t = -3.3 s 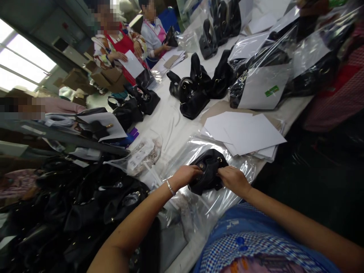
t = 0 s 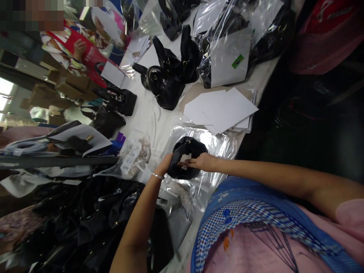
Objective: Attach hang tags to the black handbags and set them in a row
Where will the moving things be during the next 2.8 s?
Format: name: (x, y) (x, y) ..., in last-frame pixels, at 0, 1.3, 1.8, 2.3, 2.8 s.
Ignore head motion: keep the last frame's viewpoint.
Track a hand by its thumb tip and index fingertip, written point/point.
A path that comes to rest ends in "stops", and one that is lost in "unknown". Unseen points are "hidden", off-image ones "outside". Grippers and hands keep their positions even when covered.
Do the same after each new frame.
right hand: (196, 164)/(186, 166) (192, 162)/(186, 164) (185, 160)/(189, 159) (187, 159)/(190, 157) unknown

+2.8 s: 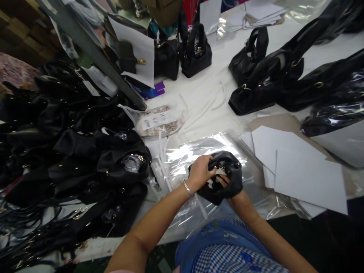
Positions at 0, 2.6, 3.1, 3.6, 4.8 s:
black handbag: (220, 177) (215, 171) (209, 179) (216, 203) (219, 198)
left hand: (215, 169)/(214, 162) (210, 172)/(210, 166) (191, 177)/(199, 174) (187, 211)/(190, 203) (191, 191)/(191, 188)

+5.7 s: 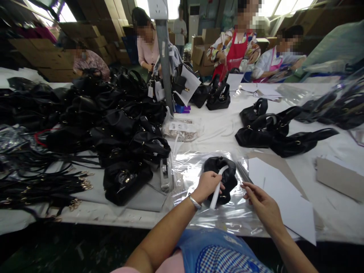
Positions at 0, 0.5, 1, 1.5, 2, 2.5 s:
black handbag: (222, 179) (223, 180) (220, 181) (221, 180) (227, 180) (232, 183)
white paper strip: (217, 187) (219, 184) (223, 165) hidden hidden hidden
left hand: (221, 176)/(223, 181) (224, 173)/(224, 178) (234, 167)/(233, 169) unknown
right hand: (246, 188)/(243, 183) (246, 188)/(243, 183) (234, 182)/(235, 173) (231, 176)/(228, 178) (232, 178)/(225, 181) (230, 189)/(225, 184)

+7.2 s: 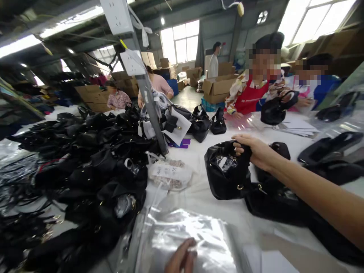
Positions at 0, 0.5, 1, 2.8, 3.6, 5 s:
black handbag: (227, 170) outside outside stops
right hand: (234, 138)/(235, 140) outside outside outside outside outside

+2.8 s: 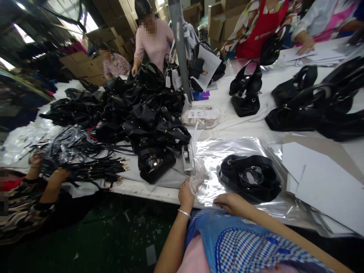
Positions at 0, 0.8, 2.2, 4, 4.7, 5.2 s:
white hang tag with string: (195, 184) (201, 192) (242, 167) (238, 178) (241, 180) (243, 182)
left hand: (197, 188)/(191, 180) (205, 195)/(205, 199) (228, 164)/(230, 161) unknown
right hand: (219, 204)/(212, 205) (200, 175)/(197, 175) (239, 164)/(238, 163) (240, 177)/(237, 176) (245, 174)/(241, 172) (245, 172)/(238, 170)

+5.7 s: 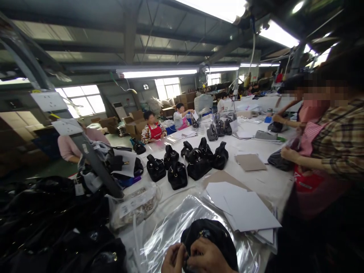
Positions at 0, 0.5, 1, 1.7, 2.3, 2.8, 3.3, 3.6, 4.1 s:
white hang tag with string: (193, 270) (187, 270) (184, 271) (182, 269) (180, 268) outside (205, 247) (205, 249) (207, 252)
left hand: (183, 246)/(181, 244) (181, 253)/(182, 251) (183, 256)/(183, 253) (183, 255)/(180, 249) (182, 264)/(174, 251) (192, 265)/(195, 266) outside/(208, 257) outside/(207, 262) (194, 253)/(190, 248)
right hand: (190, 265)/(187, 267) (189, 258)/(186, 259) (188, 256)/(185, 252) (186, 255)/(187, 255) (189, 255)/(188, 255) outside/(197, 263) (213, 246)/(208, 241) (214, 248)/(207, 242) (215, 250)/(206, 244)

